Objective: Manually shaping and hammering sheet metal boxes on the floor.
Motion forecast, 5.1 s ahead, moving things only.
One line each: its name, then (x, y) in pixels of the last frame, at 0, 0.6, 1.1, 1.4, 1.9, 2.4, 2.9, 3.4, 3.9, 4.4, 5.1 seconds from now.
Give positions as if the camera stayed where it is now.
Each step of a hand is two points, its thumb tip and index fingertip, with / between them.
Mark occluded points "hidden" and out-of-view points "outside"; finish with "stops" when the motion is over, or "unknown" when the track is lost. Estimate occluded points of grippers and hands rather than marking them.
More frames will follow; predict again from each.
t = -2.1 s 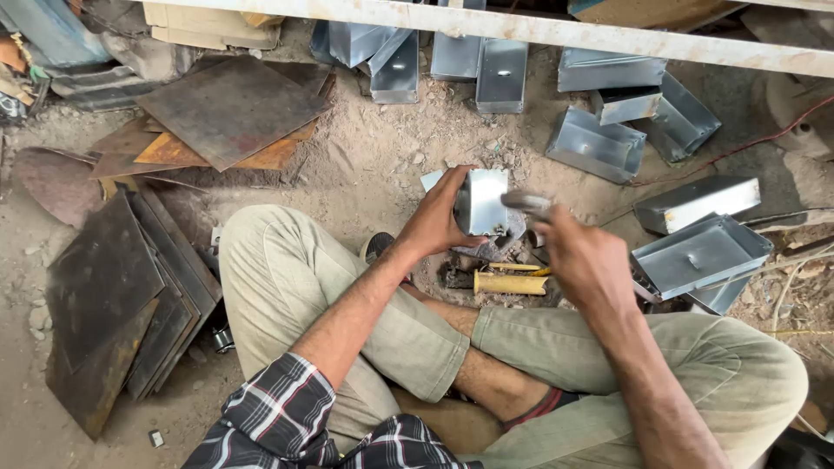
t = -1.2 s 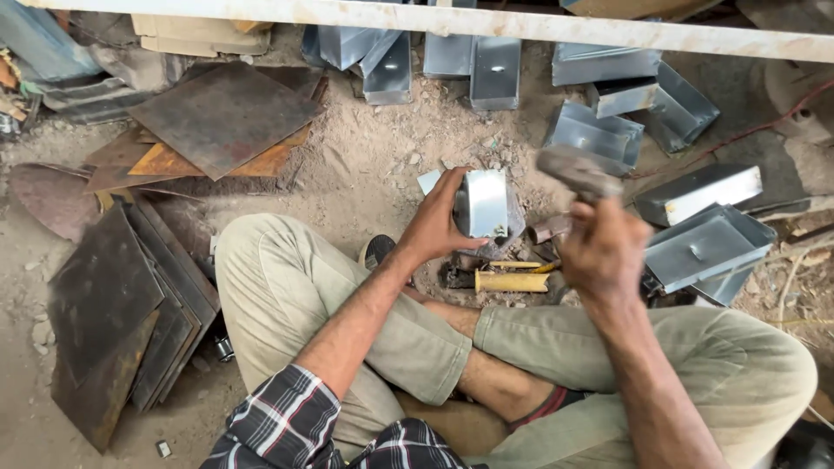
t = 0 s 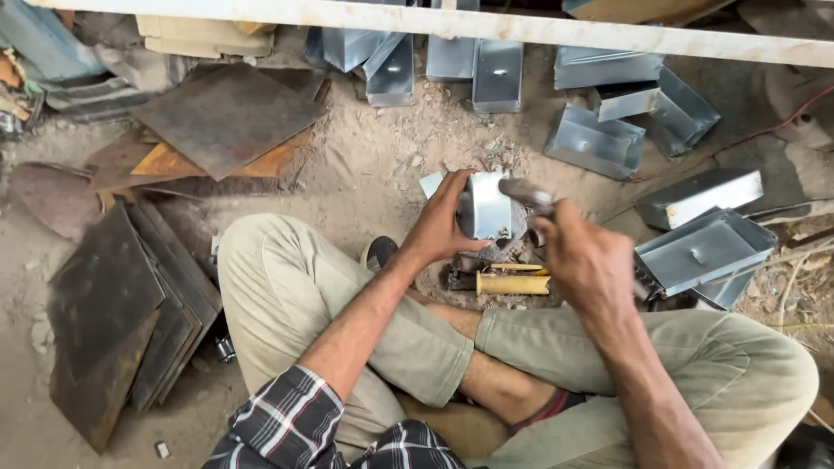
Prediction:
metal-handled hammer: (537, 202) (575, 222) (552, 205) (552, 229) (557, 240) (583, 217) (587, 199) (567, 186) (571, 165) (625, 157) (576, 158)
right hand: (547, 223)/(563, 232) (578, 218)/(569, 214) (557, 219)/(569, 228) (558, 239)/(574, 235) (552, 244)/(548, 225) (567, 227)/(568, 211) (574, 209)/(579, 211) (563, 210)/(576, 196) (574, 175)/(582, 177) (611, 162)/(613, 165) (585, 183)/(592, 152)

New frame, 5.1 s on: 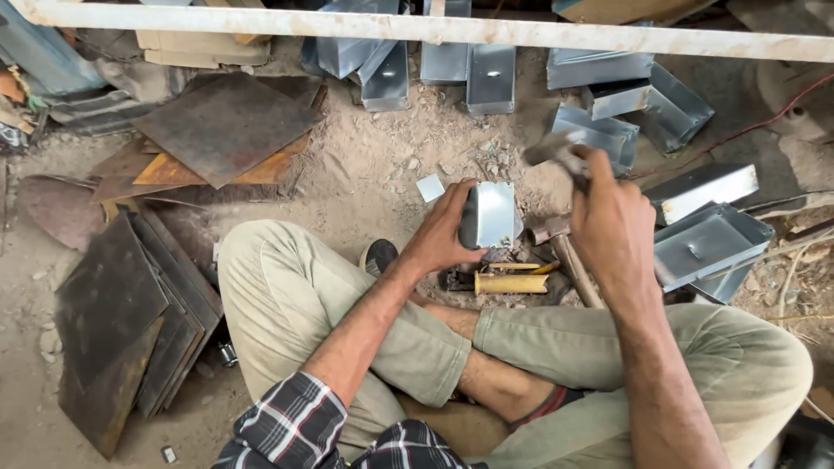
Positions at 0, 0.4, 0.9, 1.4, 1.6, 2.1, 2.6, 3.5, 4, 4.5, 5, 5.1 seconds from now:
shiny sheet metal box: (491, 215) (488, 244) (487, 203) (492, 202) (491, 202) (494, 202) (494, 202) (487, 194) (477, 193) (463, 196) stops
metal-handled hammer: (571, 162) (589, 179) (562, 186) (521, 185) (558, 166) (549, 175) (535, 175) (533, 180) (547, 183) (578, 177) (572, 178) (534, 188)
left hand: (484, 253)/(478, 179) (470, 291)/(481, 215) (490, 222)/(473, 193) (500, 216)/(471, 194) (500, 216)/(474, 193) (504, 215)/(474, 197) (504, 214)/(473, 194) (499, 207)/(466, 191) (497, 209)/(464, 193) (460, 198)/(450, 184) (462, 200)/(462, 197) (461, 199)/(459, 198)
right hand: (580, 186)/(586, 156) (577, 191)/(591, 179) (560, 195)/(557, 205) (526, 189)/(543, 201) (555, 178)/(560, 178) (540, 187)/(546, 181) (537, 191)/(548, 201) (536, 192)/(546, 202) (547, 197)/(557, 207) (571, 188)/(575, 201) (568, 190)/(569, 183) (535, 200)/(548, 212)

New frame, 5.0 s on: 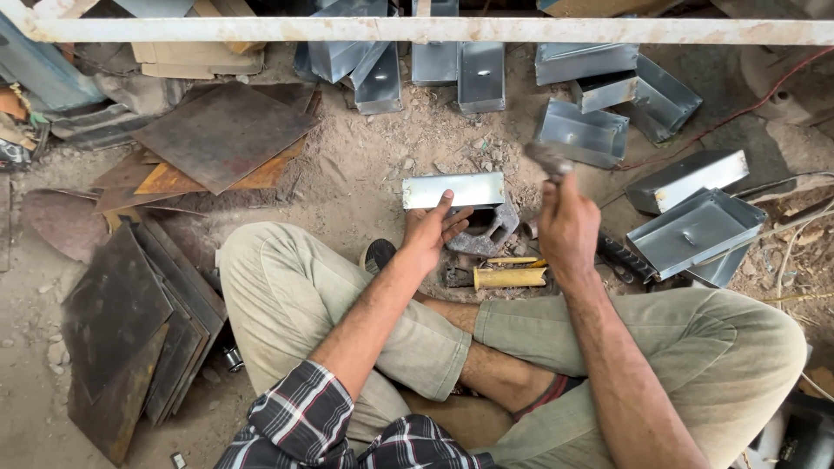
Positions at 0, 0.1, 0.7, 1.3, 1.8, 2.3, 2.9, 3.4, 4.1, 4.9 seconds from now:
shiny sheet metal box: (453, 191) (452, 193) (450, 188) (454, 185) (452, 185) (452, 185) (453, 176) (499, 179) (482, 188) (480, 182)
metal-handled hammer: (554, 168) (519, 180) (564, 158) (563, 168) (527, 188) (521, 202) (563, 180) (569, 172) (531, 170) (590, 182)
left hand: (450, 195)/(451, 193) (448, 195)/(447, 194) (447, 191)/(451, 208) (451, 190)/(454, 208) (451, 190)/(454, 208) (450, 189)/(451, 212) (442, 181)/(446, 199) (471, 187)/(485, 206) (488, 231)/(477, 150) (488, 218)/(468, 144)
right hand: (550, 180)/(552, 173) (520, 192)/(535, 204) (560, 172)/(563, 169) (551, 179)/(552, 176) (531, 204)/(542, 210) (527, 212)/(541, 214) (547, 190)/(560, 204) (508, 198)/(553, 178) (535, 189)/(541, 195) (583, 190)/(577, 191)

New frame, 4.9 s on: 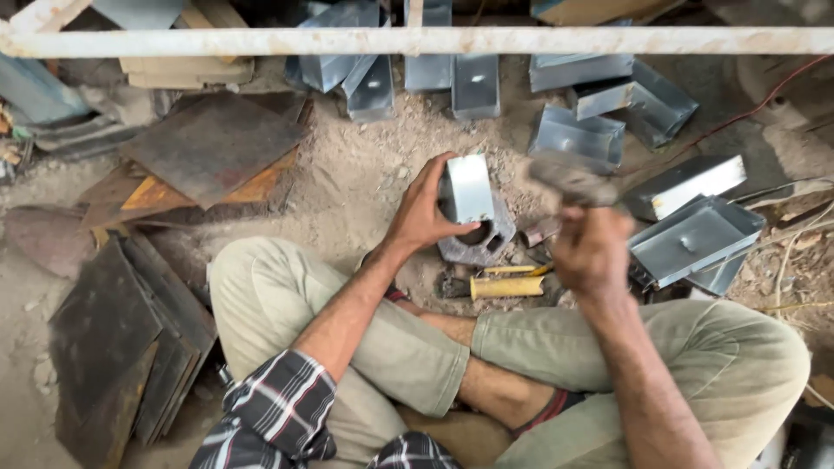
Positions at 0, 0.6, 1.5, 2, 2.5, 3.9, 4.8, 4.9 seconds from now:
shiny sheet metal box: (468, 190) (464, 188) (470, 192) (474, 204) (480, 207) (470, 208) stops
metal-handled hammer: (579, 190) (536, 195) (494, 198) (501, 206) (517, 198) (503, 206) stops
left hand: (477, 227)/(455, 152) (475, 227)/(453, 153) (485, 233)/(468, 166) (487, 240)/(468, 170) (478, 240)/(464, 172) (477, 250)/(460, 173) stops
right hand: (572, 199)/(566, 199) (538, 210)/(552, 215) (508, 214)/(529, 209) (513, 212)/(532, 215) (517, 207)/(530, 201) (493, 218)/(510, 230) stops

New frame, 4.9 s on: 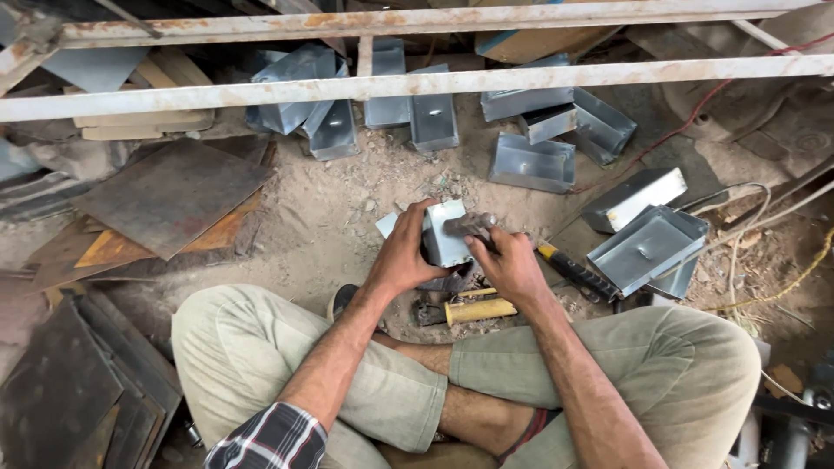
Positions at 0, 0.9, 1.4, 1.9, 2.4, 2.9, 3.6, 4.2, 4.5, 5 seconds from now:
shiny sheet metal box: (446, 234) (436, 252) (434, 249) (438, 250) (442, 245) (441, 252) (435, 257) (432, 265) stops
metal-handled hammer: (478, 229) (436, 222) (453, 210) (481, 211) (501, 227) (477, 259) (464, 286) stops
left hand: (455, 273)/(435, 202) (450, 289)/(433, 212) (450, 285)/(438, 208) (454, 291)/(439, 212) (459, 283)/(445, 200) (471, 281)/(470, 218) (460, 274)/(469, 218) (534, 354)/(563, 318) outside (460, 296)/(441, 216)
right hand: (469, 242)/(486, 251) (458, 237)/(457, 222) (471, 232)/(475, 223) (492, 226)/(498, 212) (498, 239)/(504, 214) (460, 269)/(465, 256) outside/(292, 458) (495, 240)/(496, 227) (475, 192)/(488, 189) (474, 268)/(496, 265)

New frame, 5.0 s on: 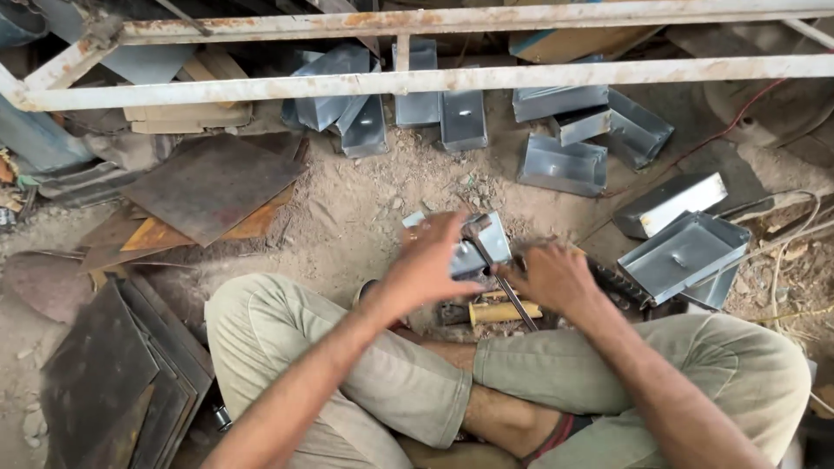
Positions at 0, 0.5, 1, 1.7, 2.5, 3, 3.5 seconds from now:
shiny sheet metal box: (467, 248) (447, 241) (439, 238) (436, 227) (446, 234) (449, 230) (454, 234)
metal-handled hammer: (495, 270) (471, 230) (450, 226) (473, 211) (462, 206) (496, 202) (490, 239)
left hand: (481, 289)/(463, 209) (428, 288)/(412, 229) (425, 282)/(406, 228) (426, 276)/(396, 223) (430, 281)/(412, 223) stops
right hand: (495, 262)/(517, 261) (491, 258)/(510, 259) (494, 251)/(505, 251) (502, 236)/(512, 237) (504, 234)/(516, 240) (521, 231)/(525, 239) (511, 260)/(519, 262)

